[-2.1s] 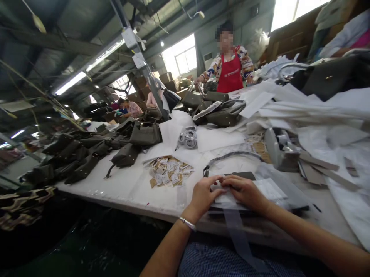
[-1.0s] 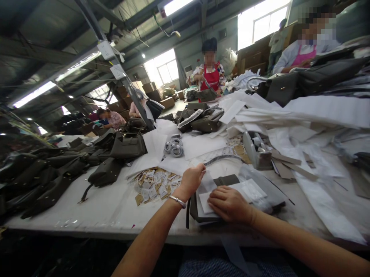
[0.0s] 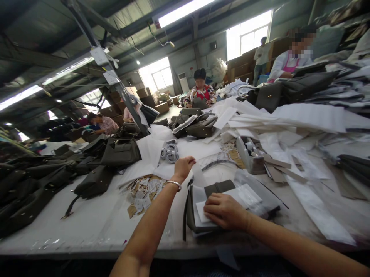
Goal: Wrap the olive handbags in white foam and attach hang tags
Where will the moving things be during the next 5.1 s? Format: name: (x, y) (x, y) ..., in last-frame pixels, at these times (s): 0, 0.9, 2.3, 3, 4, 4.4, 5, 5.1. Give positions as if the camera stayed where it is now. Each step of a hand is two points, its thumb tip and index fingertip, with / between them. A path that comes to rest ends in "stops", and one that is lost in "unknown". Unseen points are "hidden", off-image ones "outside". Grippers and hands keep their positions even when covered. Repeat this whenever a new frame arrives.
long white foam strip: (199, 181) (199, 184) (206, 212) (202, 218) (214, 233) (216, 239) (224, 272) (223, 270)
left hand: (196, 161)/(194, 160) (194, 165)/(195, 160) (204, 218)/(209, 211) (203, 223)/(200, 212) (211, 234)/(212, 219) (212, 235)/(215, 222) stops
right hand: (207, 215)/(206, 215) (205, 217)/(207, 213) (212, 211)/(208, 211) (211, 223)/(203, 220) (231, 242)/(219, 240) (235, 260)/(222, 256) (234, 273)/(222, 273) (233, 276)/(221, 276)

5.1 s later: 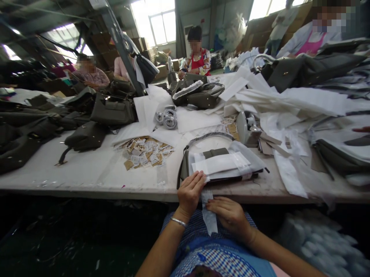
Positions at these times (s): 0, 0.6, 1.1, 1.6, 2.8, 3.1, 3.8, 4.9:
long white foam strip: (208, 206) (208, 207) (205, 198) (206, 204) (207, 197) (208, 197) (206, 196) (205, 200)
right hand: (215, 209)/(206, 210) (204, 157)/(203, 154) (194, 157)/(197, 161) (224, 206)/(211, 202) (211, 199)/(207, 199) (211, 196)/(210, 183) (207, 194)/(208, 186) (214, 205)/(204, 204)

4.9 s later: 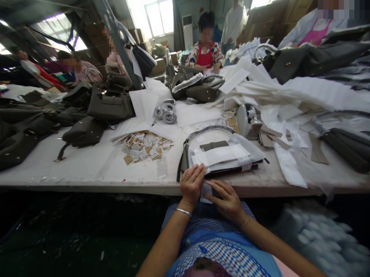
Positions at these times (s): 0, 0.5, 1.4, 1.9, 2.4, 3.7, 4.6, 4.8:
long white foam strip: (206, 192) (208, 196) (207, 184) (203, 171) (201, 164) stops
right hand: (214, 197)/(204, 196) (213, 201)/(204, 199) (213, 186)/(207, 190) (207, 164)/(203, 167) (203, 158)/(202, 161) (252, 115)/(250, 115) (263, 124)/(261, 129) (260, 131)/(261, 136)

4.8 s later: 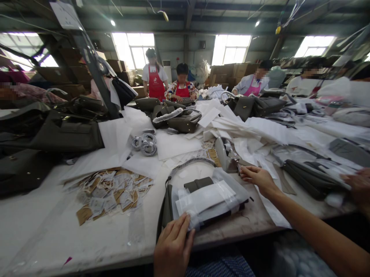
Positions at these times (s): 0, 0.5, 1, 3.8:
right hand: (239, 167)/(240, 171) (240, 166)/(243, 170) (249, 175)/(245, 174) (182, 204)/(181, 199)

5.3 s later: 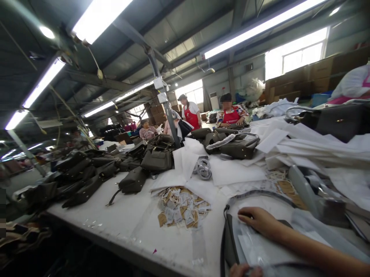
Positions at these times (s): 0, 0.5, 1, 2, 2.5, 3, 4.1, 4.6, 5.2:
olive handbag wrapped in foam: (280, 248) (285, 255) (258, 239) hidden hidden (249, 215) outside outside (299, 276)
long white foam strip: (250, 246) (254, 258) hidden hidden hidden hidden hidden hidden hidden
coiled strap in plastic wrap: (204, 172) (204, 172) (204, 172) (204, 172) (205, 172) (276, 159) (278, 224) (279, 215) (283, 210)
right hand: (240, 216)/(239, 219) (334, 241)/(331, 229) (307, 211)/(297, 194) (228, 169)/(225, 168) (208, 172)/(207, 168) (278, 151)/(272, 153) (280, 235)/(273, 217) (287, 245)/(273, 210) (288, 231)/(281, 212)

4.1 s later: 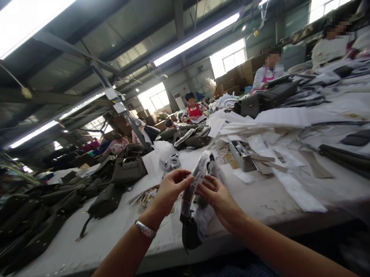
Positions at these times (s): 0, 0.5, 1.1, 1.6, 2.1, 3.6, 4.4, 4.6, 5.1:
olive handbag wrapped in foam: (197, 214) (203, 207) (207, 197) (200, 188) (200, 188) (197, 200) (207, 196) (206, 197) (207, 200)
coiled strap in plastic wrap: (201, 177) (199, 171) (203, 168) (184, 164) (192, 165) (200, 163) stops
small cardboard strip: hidden hidden hidden (260, 155) (250, 150) (186, 165) (198, 172) (196, 171) (193, 171)
left hand: (195, 177)/(192, 174) (195, 176)/(199, 182) (201, 178)/(200, 180) (183, 166)/(183, 165) (188, 169)/(192, 169) (196, 172)/(181, 160) (201, 175)/(199, 173) (198, 176)/(198, 175) (193, 182)/(193, 169)
right hand: (199, 182)/(203, 175) (198, 184)/(198, 170) (199, 177)/(202, 170) (255, 152)/(254, 151) (253, 154)/(252, 155) (202, 164)/(196, 174) (201, 172)/(199, 177) (199, 172)/(197, 174) (193, 173)/(199, 182)

